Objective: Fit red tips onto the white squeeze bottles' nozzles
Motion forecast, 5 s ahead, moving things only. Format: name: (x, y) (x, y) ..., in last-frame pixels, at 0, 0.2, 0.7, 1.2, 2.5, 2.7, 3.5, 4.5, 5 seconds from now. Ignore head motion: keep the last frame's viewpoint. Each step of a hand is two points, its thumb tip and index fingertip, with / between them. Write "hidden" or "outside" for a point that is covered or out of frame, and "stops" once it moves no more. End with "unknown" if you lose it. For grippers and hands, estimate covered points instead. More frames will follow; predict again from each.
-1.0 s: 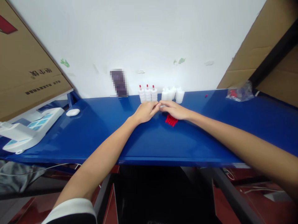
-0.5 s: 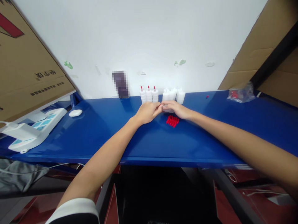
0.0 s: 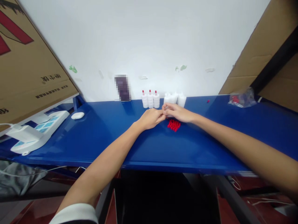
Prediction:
left hand: (165, 115)/(163, 120) (165, 115)/(163, 120) (150, 107)/(142, 113) (163, 112)/(158, 118) (166, 116)/(161, 117) (167, 117)/(162, 117) (147, 100)/(139, 108) (168, 117)/(161, 119) (167, 118)/(162, 118)
right hand: (162, 113)/(164, 113) (162, 113)/(164, 112) (161, 110)/(164, 117) (162, 108)/(164, 115) (163, 115)/(168, 118) (164, 116)/(167, 118) (164, 111)/(170, 110) (165, 114)/(167, 111) (165, 116)/(165, 113)

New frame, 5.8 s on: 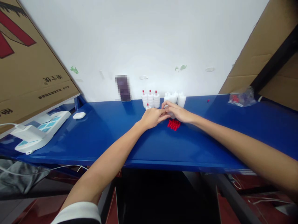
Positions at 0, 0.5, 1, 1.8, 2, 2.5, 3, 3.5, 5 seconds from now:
left hand: (170, 116)/(162, 118) (168, 115)/(163, 118) (150, 96)/(143, 106) (150, 96)/(144, 107) (158, 104)/(151, 114) (164, 118)/(155, 122) (162, 121)/(153, 123) (166, 103)/(159, 113) (145, 93)/(142, 104)
right hand: (165, 111)/(163, 109) (165, 110)/(163, 110) (162, 108)/(161, 112) (167, 108)/(164, 108) (171, 103)/(168, 105) (173, 102)/(168, 102) (171, 104)/(172, 106) (169, 106)/(172, 106) (170, 104)/(172, 108)

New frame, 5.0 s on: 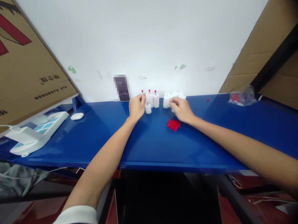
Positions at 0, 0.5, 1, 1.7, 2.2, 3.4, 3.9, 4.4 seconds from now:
white squeeze bottle: hidden (172, 106) (169, 106) (170, 106) (169, 108) (142, 98) hidden hidden
left hand: (144, 93)/(141, 104) (148, 93)/(144, 104) (165, 106)/(162, 105) (163, 109)/(163, 111) (167, 111)/(166, 113) (142, 88)/(142, 87) (148, 94)/(148, 92) (144, 97)/(145, 94)
right hand: (169, 104)/(171, 108) (169, 96)/(169, 108) (168, 96)/(165, 106) (160, 108)/(166, 107) (162, 114)/(163, 110) (188, 92)/(193, 93) (184, 97)/(185, 95) (181, 97)/(188, 98)

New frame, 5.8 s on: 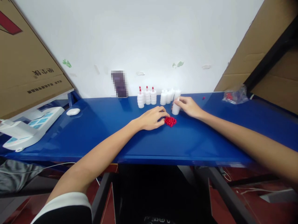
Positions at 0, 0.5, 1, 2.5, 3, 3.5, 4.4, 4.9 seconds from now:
white squeeze bottle: hidden (176, 107) (176, 108) (181, 112) (181, 112) (179, 111) (176, 111) (176, 112)

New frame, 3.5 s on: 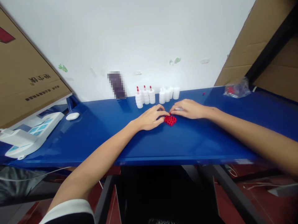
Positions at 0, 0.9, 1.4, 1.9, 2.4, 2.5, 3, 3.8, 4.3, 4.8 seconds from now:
white squeeze bottle: (178, 109) (175, 109) (175, 110) (175, 109) (174, 109) (174, 107) (177, 102) (178, 103) stops
left hand: (164, 118)/(170, 117) (161, 117)/(168, 117) (162, 119)/(169, 118) (160, 118)/(168, 117) (161, 116)/(167, 115) (161, 114)/(166, 113) (170, 113)/(166, 113) (166, 112)/(165, 115) (158, 115)/(159, 116) (159, 113)/(160, 116)
right hand: (172, 113)/(169, 114) (168, 113)/(169, 115) (171, 113)/(170, 116) (168, 113)/(169, 115) (167, 112)/(168, 114) (167, 110)/(168, 113) (170, 104)/(169, 104) (170, 105)/(168, 104) (170, 105)/(170, 106) (170, 106)/(171, 107)

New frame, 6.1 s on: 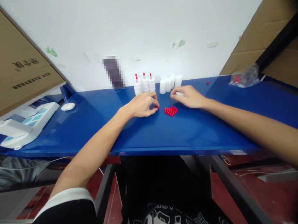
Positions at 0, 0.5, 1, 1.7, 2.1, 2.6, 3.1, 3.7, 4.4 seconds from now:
white squeeze bottle: (180, 95) (180, 94) (179, 95) (179, 94) (179, 94) (172, 95) (157, 97) (160, 99) (146, 93)
red nozzle tip: (156, 106) (156, 107) (156, 106) (156, 105) (155, 101) (154, 96) (152, 90) (148, 90) (144, 90)
left hand: (156, 109)/(158, 109) (157, 110)/(161, 109) (162, 108)/(154, 103) (161, 106)/(153, 108) (161, 106)/(155, 109) (159, 105)/(152, 110) (156, 90)/(154, 101) (156, 101)/(154, 106) (147, 92)/(139, 98)
right hand: (172, 97)/(171, 99) (172, 97)/(171, 99) (172, 97)/(171, 99) (172, 97)/(170, 99) (172, 97)/(171, 99) (162, 96)/(171, 102) (151, 80)/(154, 101) (154, 98)/(162, 103) (154, 84)/(159, 92)

